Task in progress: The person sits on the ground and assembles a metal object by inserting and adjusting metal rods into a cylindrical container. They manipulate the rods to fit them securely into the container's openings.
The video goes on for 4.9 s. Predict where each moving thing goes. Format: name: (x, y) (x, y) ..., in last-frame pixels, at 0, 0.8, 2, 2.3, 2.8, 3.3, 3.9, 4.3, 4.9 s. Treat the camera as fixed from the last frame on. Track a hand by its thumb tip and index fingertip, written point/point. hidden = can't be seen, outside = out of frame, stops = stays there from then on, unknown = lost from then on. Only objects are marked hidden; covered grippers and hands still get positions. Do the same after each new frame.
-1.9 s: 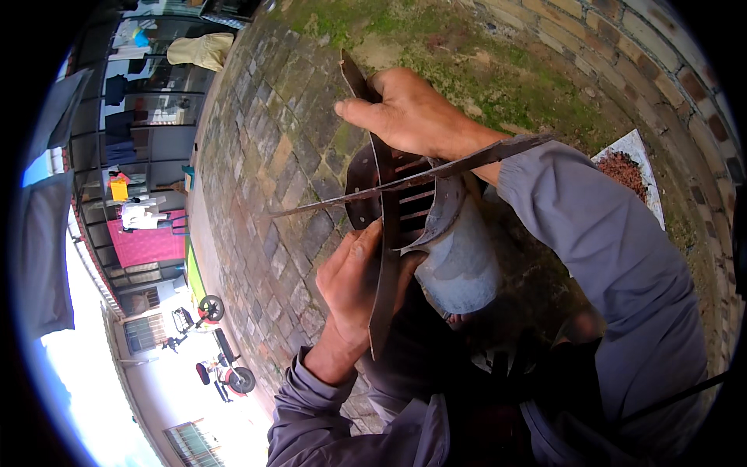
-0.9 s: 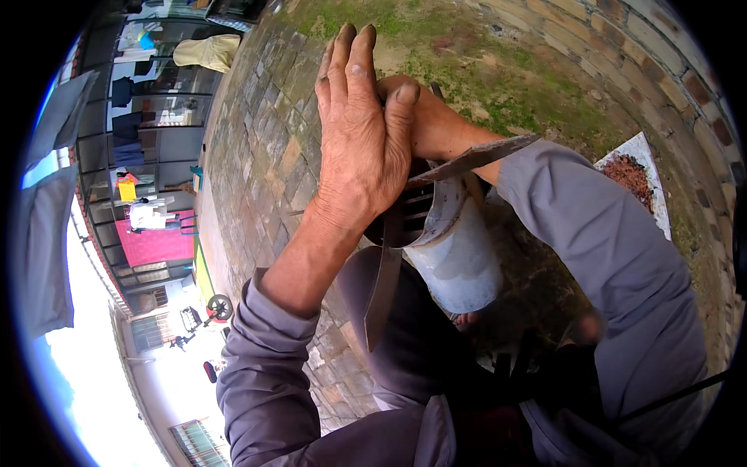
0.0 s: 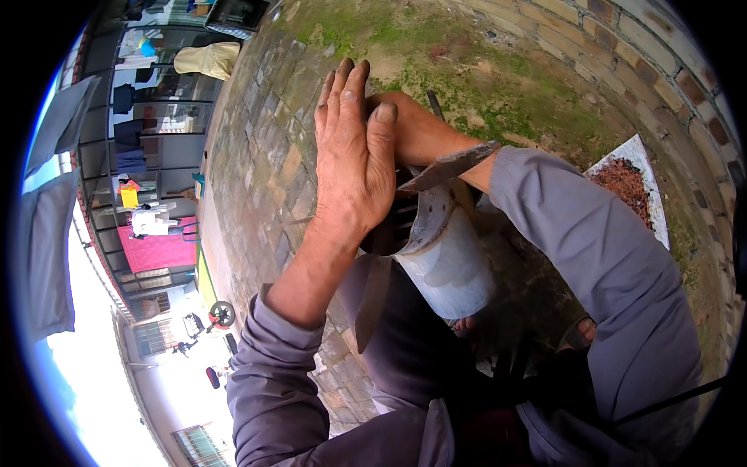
metal rocket stove with crossed blades: (430, 228) (418, 225) (412, 221) (406, 216) (403, 222) (408, 225) (412, 230) (414, 230) (425, 229)
left hand: (390, 110)/(362, 67) (389, 283)/(361, 258) (390, 286)/(414, 283) (420, 262)/(429, 282) (420, 263)/(405, 292) (428, 261)/(418, 294) (421, 264)/(404, 293) (411, 268)/(409, 286) (399, 271)/(404, 282)
right hand: (353, 133)/(364, 131) (338, 129)/(384, 145) (358, 107)/(397, 126) (360, 101)/(399, 125) (358, 103)/(394, 126) (358, 109)/(392, 130) (344, 125)/(387, 138) (343, 125)/(382, 143) (345, 128)/(377, 141)

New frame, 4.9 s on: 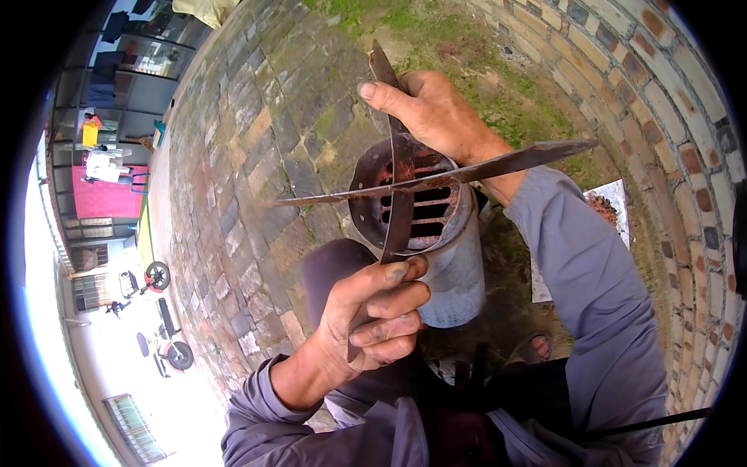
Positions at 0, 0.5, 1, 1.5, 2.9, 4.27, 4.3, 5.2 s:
metal rocket stove with crossed blades: (428, 222) (428, 222) (430, 225) (426, 220) (424, 226) (437, 235) (439, 233) (447, 221)
white board with rusty debris: (602, 216) (602, 216) (602, 216) (602, 216) (602, 216) (602, 216) (602, 216) (579, 241)
left hand: (395, 263)/(397, 276) (406, 259)/(401, 279) (413, 259)/(404, 285) (412, 247)/(423, 279) (376, 202)/(381, 188) (395, 265)/(412, 204) (399, 268)/(414, 203) (414, 250)/(391, 205)
right hand: (362, 92)/(385, 116) (360, 88)/(382, 119) (362, 89)/(387, 124) (372, 82)/(396, 120) (528, 175)/(508, 160) (534, 161)/(530, 176) (528, 176)/(525, 191) (610, 236)/(633, 233)

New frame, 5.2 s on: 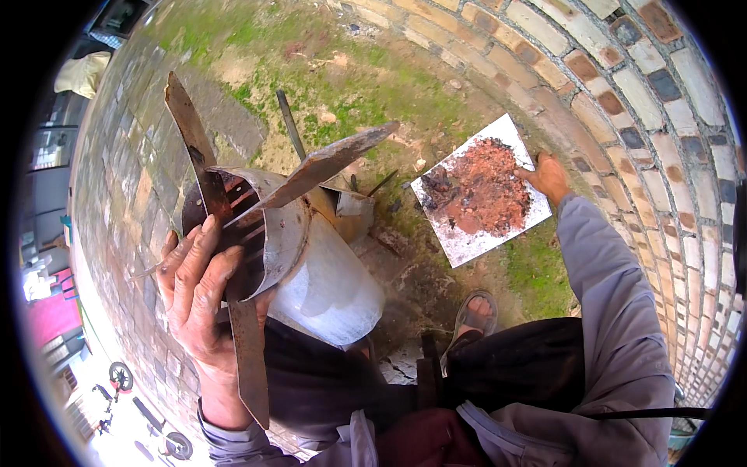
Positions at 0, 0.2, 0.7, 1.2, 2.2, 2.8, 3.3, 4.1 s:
metal rocket stove with crossed blades: (298, 239) (293, 232) (252, 205) (226, 210) (219, 200) (210, 189) (202, 199) (212, 202)
white board with rusty debris: (481, 190) (480, 190) (479, 189) (483, 191) (426, 227) (287, 282) (246, 283) (239, 304)
left hand: (277, 283)/(231, 249) (269, 271)/(225, 232) (191, 231)/(167, 208) (153, 245)/(138, 233) (152, 260)/(149, 256) (147, 230)/(143, 229) (149, 231)/(148, 228) (155, 251)/(154, 251)
right hand: (516, 172)/(540, 160) (514, 173)/(536, 162) (525, 172)/(543, 173) (525, 174)/(544, 175) (487, 203)/(485, 209) (327, 265)/(331, 260) (278, 262)/(289, 259) (304, 185)/(305, 182)

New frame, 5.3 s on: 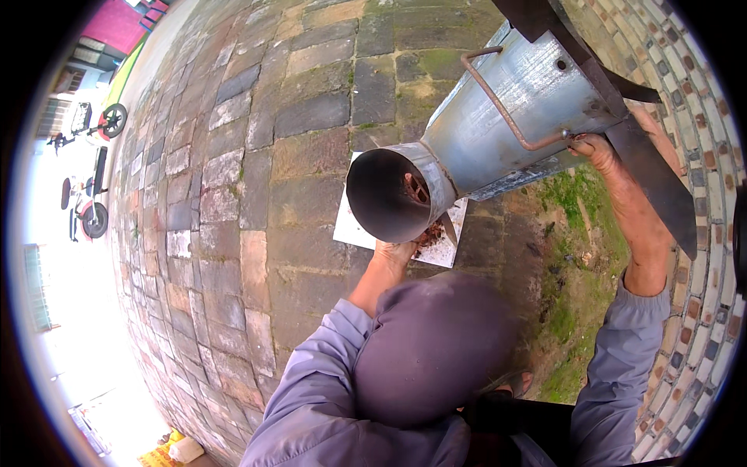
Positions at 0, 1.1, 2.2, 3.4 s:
metal rocket stove with crossed blades: (490, 134) (366, 182) hidden (301, 178)
right hand: (581, 143)/(594, 116) (443, 195)/(452, 160) (458, 201)/(456, 185) (591, 284)/(596, 263)

